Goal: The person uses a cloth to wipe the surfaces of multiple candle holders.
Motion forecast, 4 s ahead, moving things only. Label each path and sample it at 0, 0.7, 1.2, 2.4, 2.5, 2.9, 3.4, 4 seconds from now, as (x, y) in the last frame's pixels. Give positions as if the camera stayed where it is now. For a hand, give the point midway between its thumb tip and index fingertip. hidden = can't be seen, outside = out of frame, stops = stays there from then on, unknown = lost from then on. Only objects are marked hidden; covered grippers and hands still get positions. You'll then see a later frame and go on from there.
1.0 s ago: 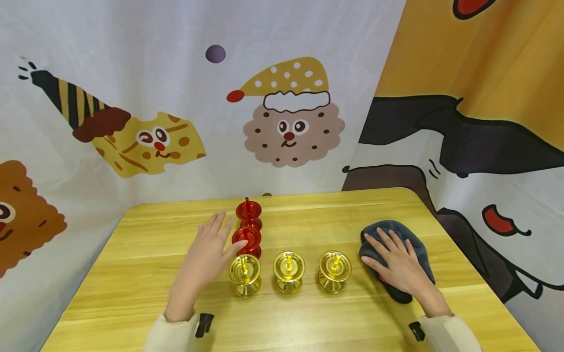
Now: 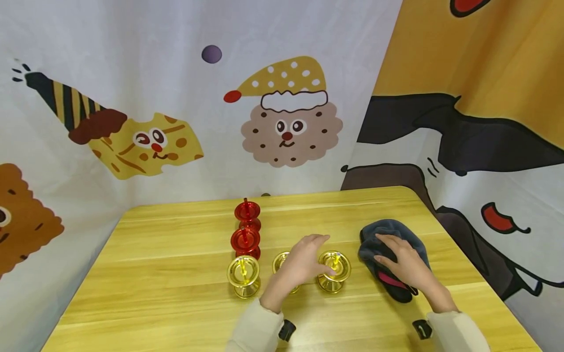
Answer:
dark gray and pink cloth: (394, 256) (394, 256) (387, 254) (360, 248) (359, 248) (350, 248) (346, 252) (347, 254)
gold candle holder: (333, 271) (333, 271) (335, 270) (331, 245) (331, 245) (328, 243) (327, 245) (327, 248)
left hand: (334, 254) (337, 267) (336, 269) (336, 243) (335, 243) (334, 242) (330, 245) (334, 246)
right hand: (379, 248) (383, 241) (392, 245) (364, 229) (362, 227) (349, 234) (337, 244) (338, 248)

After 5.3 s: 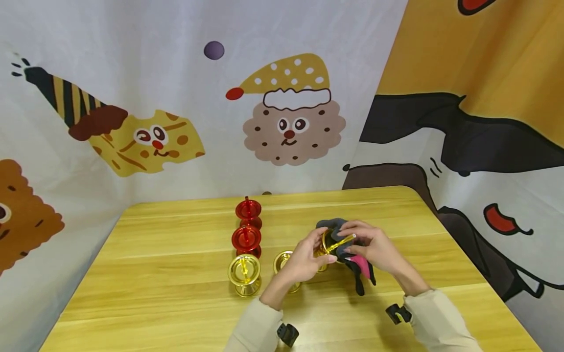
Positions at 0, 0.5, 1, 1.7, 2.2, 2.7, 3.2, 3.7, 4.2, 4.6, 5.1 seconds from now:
gold candle holder: (328, 248) (327, 250) (327, 247) (325, 248) (333, 256) (336, 261) (329, 250) (333, 256) (327, 248) stops
right hand: (344, 245) (345, 250) (358, 233) (341, 249) (345, 245) (346, 249) (345, 244) (346, 241) (343, 248) (345, 245) (349, 241)

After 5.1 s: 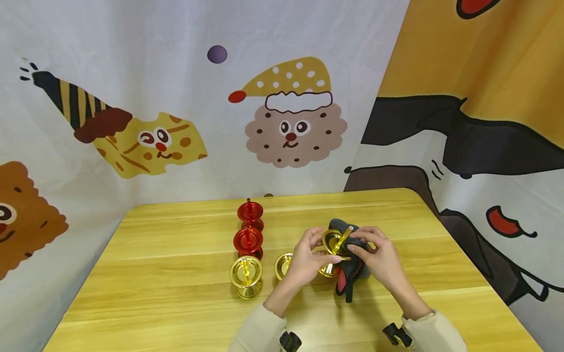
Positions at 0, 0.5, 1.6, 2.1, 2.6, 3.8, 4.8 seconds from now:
dark gray and pink cloth: (351, 257) (346, 258) (351, 257) (348, 258) (354, 245) stops
gold candle holder: (332, 251) (330, 249) (333, 251) (331, 249) (328, 245) (338, 239) (338, 231)
left hand: (335, 243) (336, 244) (335, 244) (337, 244) (325, 230) (339, 244) (342, 237)
right hand: (351, 243) (346, 250) (351, 243) (347, 249) (366, 234) (357, 242) (354, 234)

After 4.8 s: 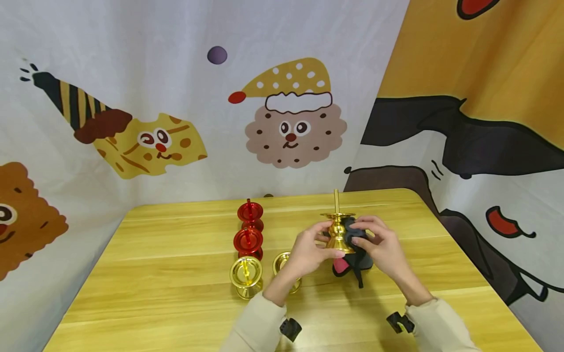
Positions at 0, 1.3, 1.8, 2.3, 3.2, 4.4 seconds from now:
gold candle holder: (337, 232) (339, 233) (335, 236) (337, 236) (334, 240) (339, 246)
right hand: (354, 235) (356, 235) (348, 239) (355, 238) (351, 244) (358, 248)

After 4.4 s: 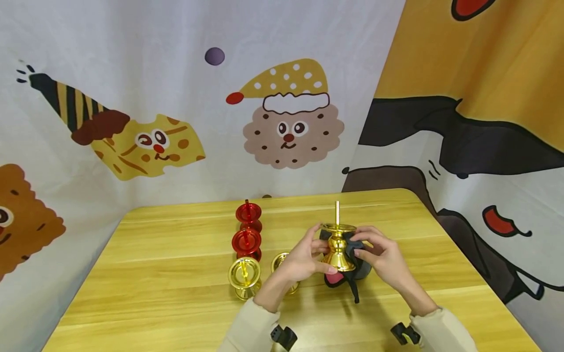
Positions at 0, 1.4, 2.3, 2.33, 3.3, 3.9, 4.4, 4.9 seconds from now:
dark gray and pink cloth: (353, 259) (377, 241) (378, 244) (377, 244) (376, 245) (377, 245) (377, 245) (374, 231)
gold candle holder: (337, 245) (337, 262) (331, 269) stops
gold candle holder: (285, 273) (285, 273) (285, 273) (285, 273) (285, 273) (288, 271) (289, 271) (289, 257)
left hand: (331, 243) (336, 254) (330, 262) (330, 261) (294, 259) (292, 268) (291, 268) (292, 252)
right hand: (356, 248) (396, 233) (392, 237) (391, 237) (387, 238) (387, 240) (386, 238) (387, 213)

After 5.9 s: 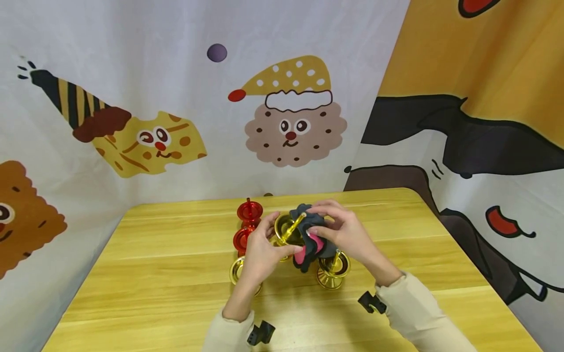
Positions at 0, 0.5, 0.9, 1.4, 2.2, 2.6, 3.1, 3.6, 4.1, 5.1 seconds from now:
dark gray and pink cloth: (313, 238) (310, 244) (310, 251) (313, 250) (308, 247) (307, 251) (310, 248) (300, 239) (300, 239) (305, 240)
left hand: (292, 229) (291, 232) (295, 236) (293, 236) (287, 230) (288, 232) (287, 233) (278, 222) (281, 228) (282, 227)
right hand: (310, 223) (300, 231) (299, 239) (305, 235) (297, 234) (293, 239) (297, 234) (296, 219) (295, 233) (297, 232)

